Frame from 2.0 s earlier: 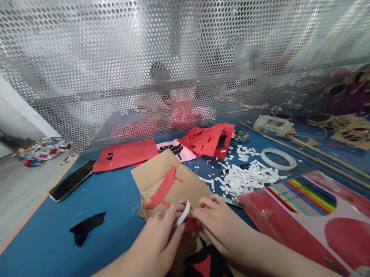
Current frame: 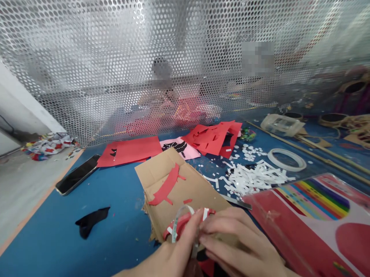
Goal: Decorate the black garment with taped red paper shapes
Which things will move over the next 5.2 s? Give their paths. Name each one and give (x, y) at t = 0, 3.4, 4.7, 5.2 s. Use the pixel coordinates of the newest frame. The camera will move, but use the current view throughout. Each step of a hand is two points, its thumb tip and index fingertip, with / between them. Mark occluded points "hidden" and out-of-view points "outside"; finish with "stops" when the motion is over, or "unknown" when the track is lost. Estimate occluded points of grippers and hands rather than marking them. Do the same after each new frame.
thin white tape roll: hidden (165, 192) (142, 185) (142, 185)
curved red paper shape with tape: (188, 220) (192, 226) (190, 253) outside
right hand: (219, 243)/(203, 240) (227, 239)/(208, 240) (237, 198)/(229, 194) (207, 202)/(213, 223)

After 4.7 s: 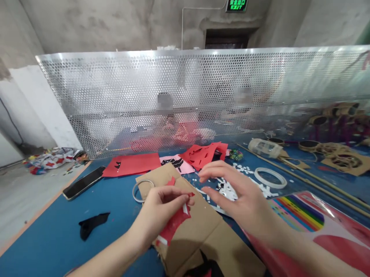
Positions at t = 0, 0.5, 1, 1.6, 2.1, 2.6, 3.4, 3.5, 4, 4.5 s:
curved red paper shape with tape: (175, 220) (168, 218) (167, 210) (168, 208) (173, 209) (174, 209) (163, 201) (162, 202) (162, 204) (162, 205)
left hand: (191, 194)/(194, 198) (188, 195)/(194, 201) (185, 191)/(191, 195) (184, 188)/(189, 192) (189, 189)/(192, 195) (183, 191)/(186, 193) (179, 197)/(185, 200) (179, 199)/(185, 200) (176, 203)/(185, 196) (178, 205)/(187, 198)
right hand: (206, 185)/(200, 181) (188, 188)/(190, 200) (184, 186)/(186, 197) (184, 182)/(183, 191) (190, 178)/(189, 175) (187, 187)/(189, 194) (191, 198)/(182, 196) (190, 197)/(183, 196) (189, 196)/(185, 200) (192, 195)/(185, 198)

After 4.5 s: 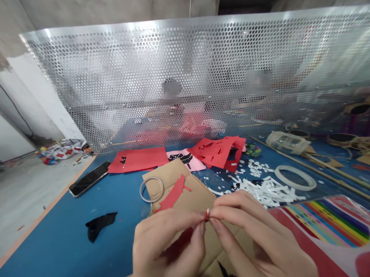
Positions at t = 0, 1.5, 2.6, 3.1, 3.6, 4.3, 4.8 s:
curved red paper shape with tape: (185, 237) (194, 240) (200, 253) (198, 245) (193, 243) (193, 236) (197, 235)
left hand: (199, 223)/(215, 220) (206, 209)/(204, 211) (229, 226)/(218, 229) (214, 226)/(215, 228) (211, 215)/(211, 217) (206, 204)/(194, 196) (197, 212)/(201, 198)
right hand: (220, 214)/(213, 220) (223, 174)/(223, 179) (211, 221)/(211, 225) (210, 215)/(207, 223) (215, 206)/(206, 212) (205, 216)/(202, 217) (205, 214)/(203, 219)

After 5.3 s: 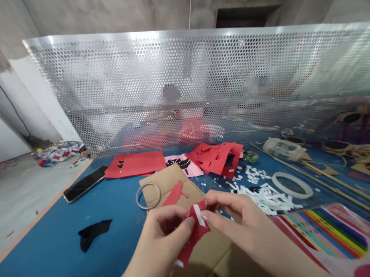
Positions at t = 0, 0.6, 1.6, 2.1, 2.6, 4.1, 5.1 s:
curved red paper shape with tape: (194, 232) (191, 226) (190, 225) (190, 228) (193, 224) (203, 191) (205, 212)
left hand: (202, 217)/(202, 228) (194, 213)/(199, 219) (191, 219)/(199, 222) (190, 218)/(196, 219) (200, 214)/(198, 220) (187, 201)/(189, 191) (191, 223)/(198, 231)
right hand: (202, 209)/(199, 215) (211, 210)/(203, 213) (215, 214)/(201, 218) (214, 212)/(202, 220) (219, 198)/(211, 201) (221, 187)/(214, 167) (213, 219)/(202, 223)

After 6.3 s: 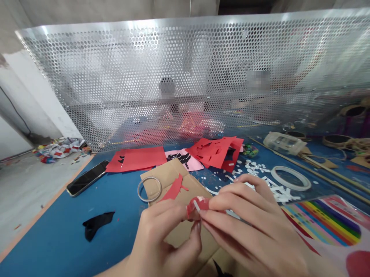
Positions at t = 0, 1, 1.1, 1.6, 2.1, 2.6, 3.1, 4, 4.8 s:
curved red paper shape with tape: (200, 207) (211, 221) (210, 221) (210, 222) (212, 227) (212, 226) (215, 230) (211, 226) (207, 227)

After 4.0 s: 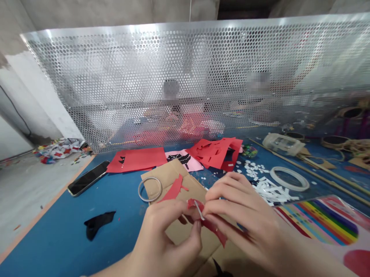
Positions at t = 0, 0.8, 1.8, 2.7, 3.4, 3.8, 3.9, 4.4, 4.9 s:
curved red paper shape with tape: (210, 223) (207, 224) (207, 226) (213, 240) (215, 239) (219, 235) (214, 219) (198, 191) outside
left hand: (194, 220)/(202, 225) (191, 220)/(202, 223) (190, 218)/(201, 223) (194, 224)/(203, 228) (198, 222)/(200, 224) (197, 215)/(194, 213) (194, 209)/(191, 208) (178, 184)/(176, 184) outside
right hand: (210, 208)/(207, 221) (209, 211)/(202, 220) (209, 208)/(204, 220) (209, 213)/(208, 223) (212, 201)/(210, 213) (249, 156)/(245, 160) (261, 153)/(257, 160) outside outside

